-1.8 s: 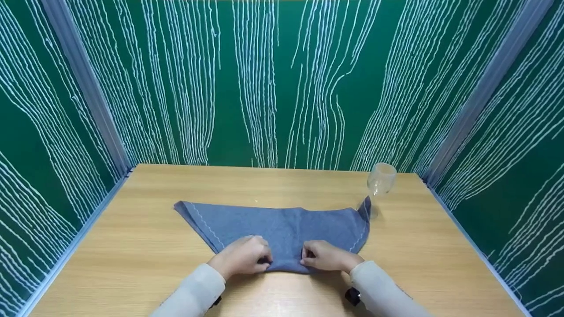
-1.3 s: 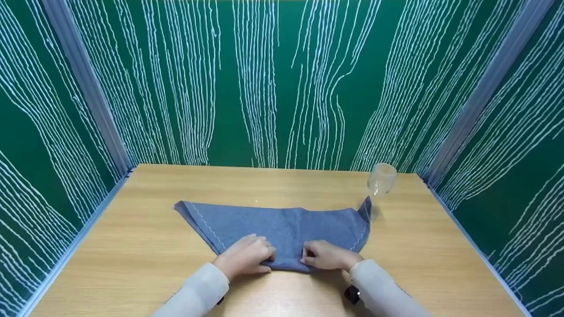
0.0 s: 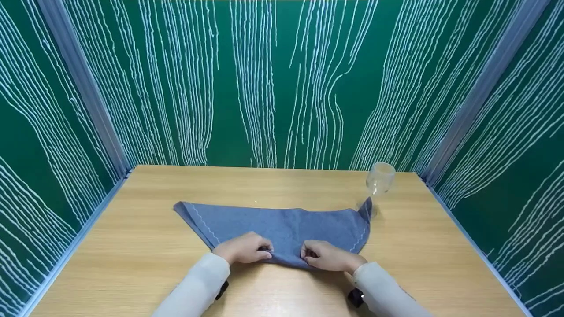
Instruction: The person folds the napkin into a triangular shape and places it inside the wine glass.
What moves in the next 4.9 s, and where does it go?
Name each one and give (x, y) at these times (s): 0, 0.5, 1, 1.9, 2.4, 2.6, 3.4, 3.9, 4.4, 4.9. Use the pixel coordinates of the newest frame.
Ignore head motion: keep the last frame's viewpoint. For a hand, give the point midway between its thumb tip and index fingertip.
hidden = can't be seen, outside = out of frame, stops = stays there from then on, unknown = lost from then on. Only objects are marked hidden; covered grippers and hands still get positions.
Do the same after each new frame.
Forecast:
blue-gray cloth napkin: (285, 233) (285, 233) (285, 232) (286, 232) (287, 234) (287, 239) (288, 250) stops
left hand: (284, 253) (283, 252) (282, 251) (281, 245) (281, 248) (282, 252) (284, 266) (284, 267) (283, 269) (282, 261)
right hand: (315, 256) (315, 263) (316, 255) (318, 244) (320, 250) (321, 253) (325, 266) stops

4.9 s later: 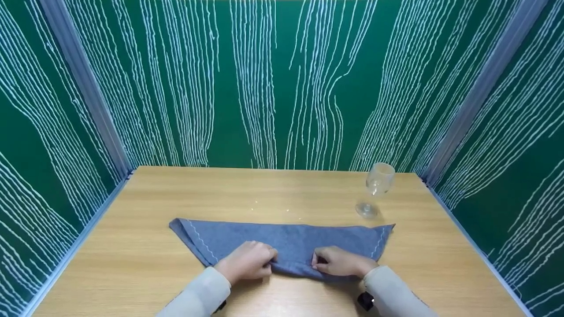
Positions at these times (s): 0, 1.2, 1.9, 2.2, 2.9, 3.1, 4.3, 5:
right hand: (325, 265) (322, 266) (323, 254) stops

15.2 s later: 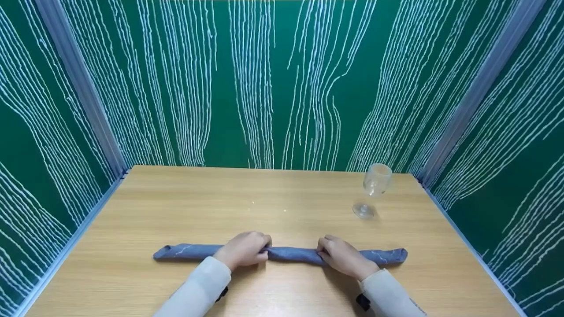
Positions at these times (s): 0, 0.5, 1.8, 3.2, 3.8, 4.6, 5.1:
blue-gray cloth napkin: (290, 254) (289, 254) (289, 248) (291, 248) (292, 248) (292, 249) (292, 239)
left hand: (278, 249) (279, 249) (278, 243) (290, 245) (291, 246) (289, 247) (292, 237)
right hand: (330, 251) (324, 254) (323, 245) (322, 243) (318, 245) (318, 248) (317, 238)

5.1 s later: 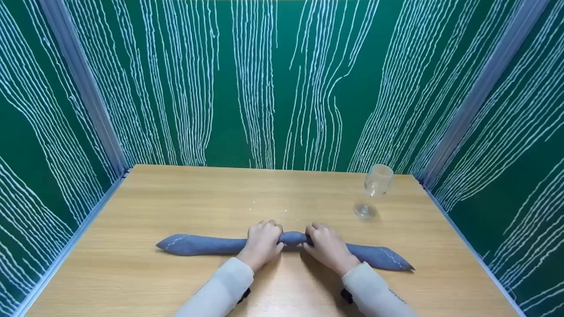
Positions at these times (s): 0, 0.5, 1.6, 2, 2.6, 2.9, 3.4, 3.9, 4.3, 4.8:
blue-gray cloth napkin: (293, 240) (295, 221) (307, 186) (309, 193) (299, 204) (298, 204) (296, 207) (296, 211) stops
left hand: (293, 237) (296, 218) (302, 183) (303, 179) (305, 177) (305, 176) (305, 178) (306, 182) (307, 184) (314, 202)
right hand: (317, 238) (321, 220) (334, 186) (332, 182) (326, 182) (323, 180) (319, 188) stops

